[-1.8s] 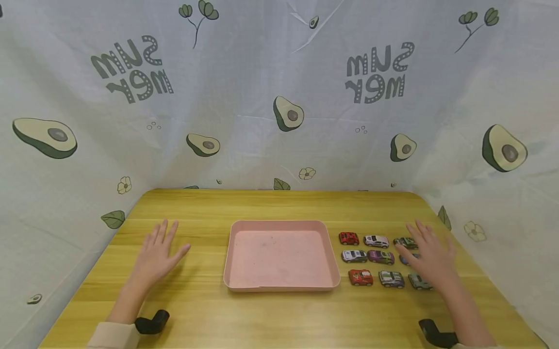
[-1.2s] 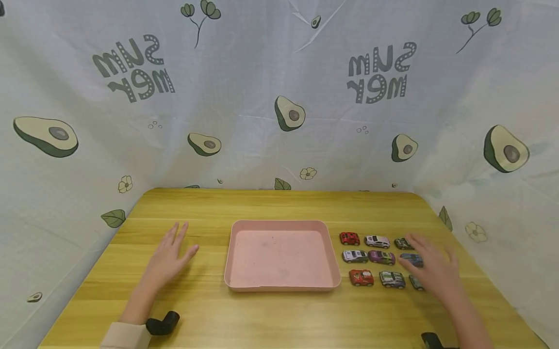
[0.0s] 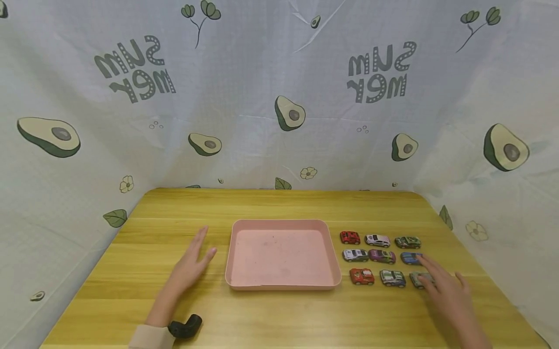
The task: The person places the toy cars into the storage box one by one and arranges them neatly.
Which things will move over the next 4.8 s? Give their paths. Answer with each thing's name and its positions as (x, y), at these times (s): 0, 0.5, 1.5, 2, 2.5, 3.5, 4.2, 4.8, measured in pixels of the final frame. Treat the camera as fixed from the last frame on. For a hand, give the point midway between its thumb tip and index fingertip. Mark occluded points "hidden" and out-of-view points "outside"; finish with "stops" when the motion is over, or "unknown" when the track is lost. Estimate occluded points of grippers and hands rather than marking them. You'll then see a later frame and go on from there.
pale gray-green toy car: (421, 280) (421, 280) (421, 280) (421, 280) (423, 281) (424, 283) (427, 270) (414, 258)
left hand: (219, 238) (230, 241) (242, 248) stops
right hand: (430, 266) (430, 271) (428, 276) (433, 276) (435, 279) (434, 281) (439, 270) (425, 259)

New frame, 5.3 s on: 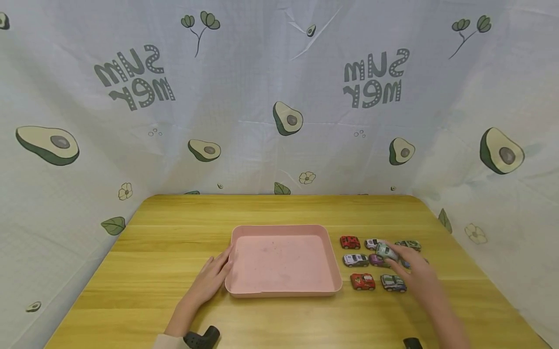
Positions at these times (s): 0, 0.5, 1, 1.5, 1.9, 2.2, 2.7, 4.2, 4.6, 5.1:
pale gray-green toy car: (388, 252) (360, 251) (333, 253) (300, 258) (273, 271) (261, 276) (260, 280) stops
right hand: (398, 254) (370, 253) (342, 254) (307, 261) (279, 273) (267, 278) (264, 282) (278, 265) (295, 257) (325, 255)

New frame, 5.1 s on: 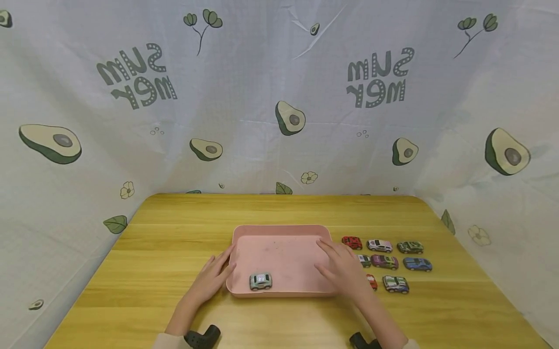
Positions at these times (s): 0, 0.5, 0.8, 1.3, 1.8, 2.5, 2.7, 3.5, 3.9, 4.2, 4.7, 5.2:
blue toy car: (418, 264) (418, 264) (418, 264) (418, 264) (418, 264) (419, 264) (420, 265) (407, 264) (392, 266) (368, 263) (321, 263) (275, 266)
right hand: (327, 256) (359, 263) (383, 266) (416, 265) (425, 267) (428, 265) (428, 266) (418, 263) (403, 267) (378, 265) (329, 264) (284, 268)

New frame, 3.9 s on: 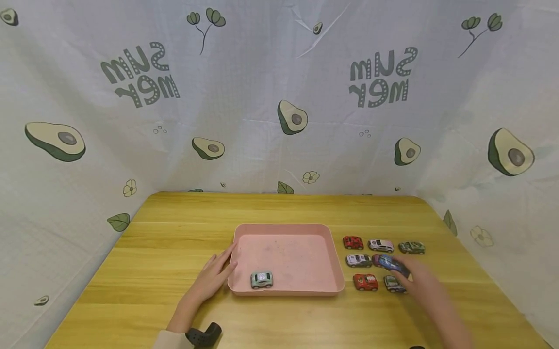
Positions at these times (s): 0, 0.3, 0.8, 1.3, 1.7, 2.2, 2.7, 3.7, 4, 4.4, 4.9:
blue toy car: (393, 266) (370, 263) (322, 262) (277, 265) (263, 261) stops
right hand: (404, 267) (379, 265) (330, 264) (285, 267) (270, 263) (266, 264) (267, 261) (296, 254) (317, 253) (348, 252) (390, 256)

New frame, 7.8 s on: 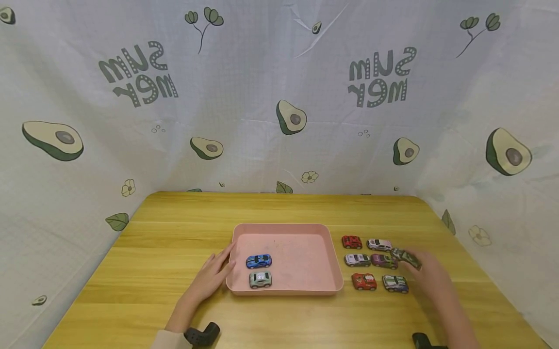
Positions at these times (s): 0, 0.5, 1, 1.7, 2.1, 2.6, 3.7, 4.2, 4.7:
green camouflage toy car: (405, 258) (390, 261) (360, 253) (299, 250) (273, 259) (263, 251) (258, 246) stops
right hand: (414, 258) (398, 261) (368, 253) (306, 251) (277, 261) (270, 252) (265, 249) (265, 244) (266, 238)

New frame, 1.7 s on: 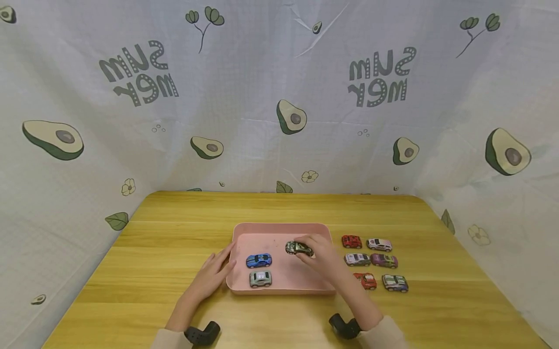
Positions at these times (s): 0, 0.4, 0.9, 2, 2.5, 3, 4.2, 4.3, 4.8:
green camouflage toy car: (299, 249) (273, 258) (264, 250) (258, 246) stops
right hand: (306, 251) (277, 261) (270, 252) (265, 248) (265, 243) (266, 237) (340, 245) (348, 247) (381, 259)

